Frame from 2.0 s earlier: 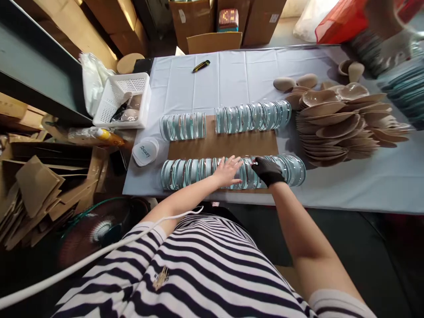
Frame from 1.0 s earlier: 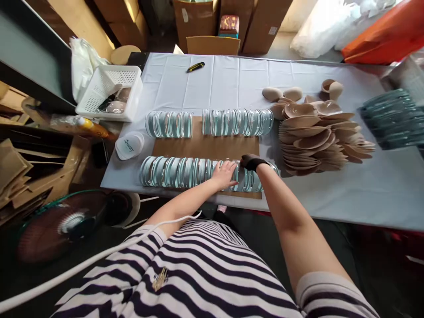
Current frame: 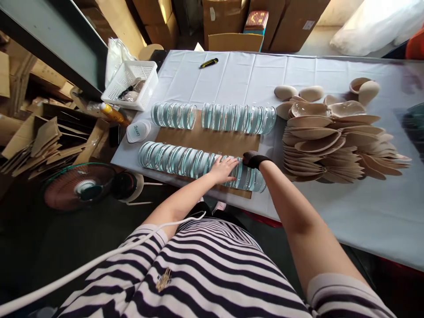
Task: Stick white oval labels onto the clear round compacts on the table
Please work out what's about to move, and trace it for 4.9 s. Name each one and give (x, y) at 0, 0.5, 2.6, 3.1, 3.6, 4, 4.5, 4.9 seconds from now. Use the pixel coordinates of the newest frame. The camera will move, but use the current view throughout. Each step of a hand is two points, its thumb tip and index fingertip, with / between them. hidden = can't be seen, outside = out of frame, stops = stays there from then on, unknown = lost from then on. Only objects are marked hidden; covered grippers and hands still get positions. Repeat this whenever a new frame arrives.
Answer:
stack of white oval labels: (138, 131) (138, 131) (138, 131) (138, 131) (145, 131) (150, 131) (148, 132) (152, 132)
left hand: (236, 178)/(239, 162) (235, 178)/(238, 163) (250, 189)/(254, 171) (166, 139)/(161, 131) unknown
right hand: (245, 161)/(245, 161) (237, 195)/(236, 196) unknown

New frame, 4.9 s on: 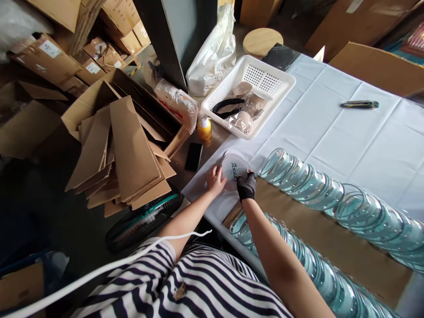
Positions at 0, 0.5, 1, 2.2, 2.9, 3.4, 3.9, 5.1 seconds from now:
stack of white oval labels: (234, 170) (228, 169) (215, 187) outside outside outside outside outside
left hand: (225, 178)/(222, 168) (221, 177)/(214, 164) (213, 187)/(211, 179) outside outside outside outside outside
right hand: (240, 175)/(247, 169) (236, 175)/(234, 167) (219, 192)/(216, 184) outside outside outside outside outside

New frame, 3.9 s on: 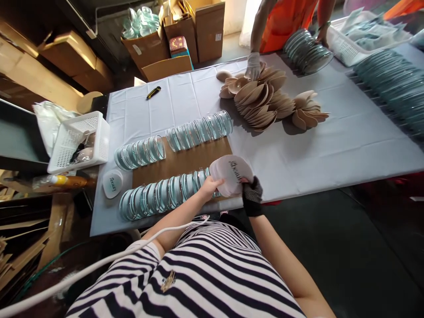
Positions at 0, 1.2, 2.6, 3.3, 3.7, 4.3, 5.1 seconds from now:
stack of white oval labels: (229, 175) (242, 149) (248, 153) (236, 166) (226, 157) (226, 158) (227, 165)
single white oval label: hidden hidden hidden (243, 160) (243, 196) hidden hidden
left hand: (226, 177)/(224, 175) (238, 154)/(237, 149) (246, 158)/(244, 156) (237, 168)/(235, 167) (224, 160)/(222, 157) (223, 163)/(222, 160) (230, 169)/(229, 167)
right hand: (247, 179)/(246, 174) (244, 184)/(242, 183) (266, 174)/(267, 169) (251, 172)/(252, 168) (249, 205)/(250, 203) (233, 187)/(232, 188) (242, 169)/(253, 157)

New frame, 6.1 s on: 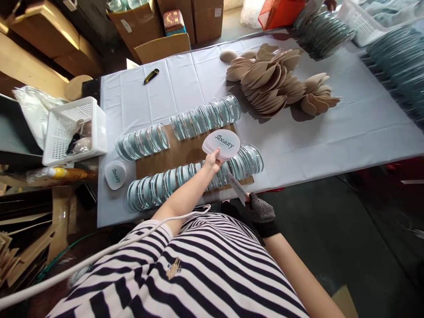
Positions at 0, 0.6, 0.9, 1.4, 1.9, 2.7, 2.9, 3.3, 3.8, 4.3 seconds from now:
stack of white oval labels: (221, 144) (224, 145) (226, 145) (227, 145) (215, 148) (206, 150) (207, 151) (208, 151) stops
single white oval label: hidden hidden hidden hidden (221, 145) (221, 180) (220, 178) (220, 177) hidden hidden
left hand: (221, 148)/(218, 144) (222, 149)/(221, 144) (224, 149)/(223, 144) (225, 149)/(221, 143) (219, 153)/(217, 150) (205, 153)/(203, 150) (205, 154)/(203, 150) (205, 154)/(204, 150) stops
right hand: (244, 197)/(244, 193) (232, 179)/(232, 178) (225, 176)/(223, 175) (226, 171)/(224, 175) (225, 158)/(229, 148) (222, 186)/(226, 187) (223, 182)/(226, 185) (223, 181)/(225, 183) (218, 184)/(218, 185) (225, 162)/(229, 156)

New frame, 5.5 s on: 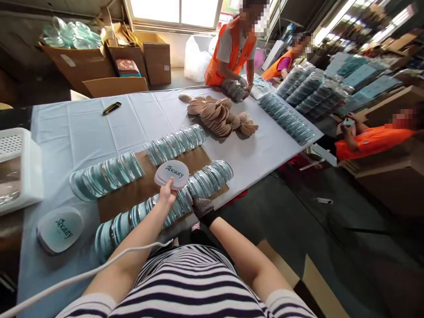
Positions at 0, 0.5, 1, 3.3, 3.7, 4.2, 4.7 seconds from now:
stack of white oval labels: (172, 174) (170, 176) (172, 175) (161, 186) (157, 195) (150, 190) (148, 190)
single white oval label: hidden hidden hidden hidden (156, 193) (174, 221) (167, 211)
left hand: (172, 180)/(168, 174) (171, 179)/(167, 175) (172, 178)/(168, 175) (162, 190)/(157, 183) (160, 198)/(158, 194) (147, 193)/(146, 189) (146, 192)/(145, 188)

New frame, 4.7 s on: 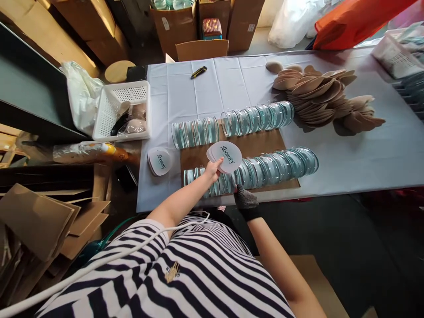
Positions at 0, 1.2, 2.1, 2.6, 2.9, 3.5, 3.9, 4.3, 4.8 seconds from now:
stack of white oval labels: (225, 156) (226, 157) (211, 156) (210, 157) (211, 156) (209, 162) (197, 158) stops
single white oval label: hidden hidden hidden hidden hidden (218, 159) (213, 203) hidden hidden
left hand: (223, 158)/(221, 154) (226, 158)/(222, 155) (211, 158)/(208, 154) (209, 158)/(207, 155) (210, 158)/(207, 154) (211, 164)/(209, 161) (197, 158)/(195, 156) stops
right hand: (237, 191)/(238, 191) (240, 175)/(240, 175) (224, 196)/(227, 193) (220, 189)/(220, 190) (215, 187)/(212, 186) (220, 172)/(224, 164) (219, 214)/(219, 207) (210, 195)/(214, 194) (207, 193)/(205, 196)

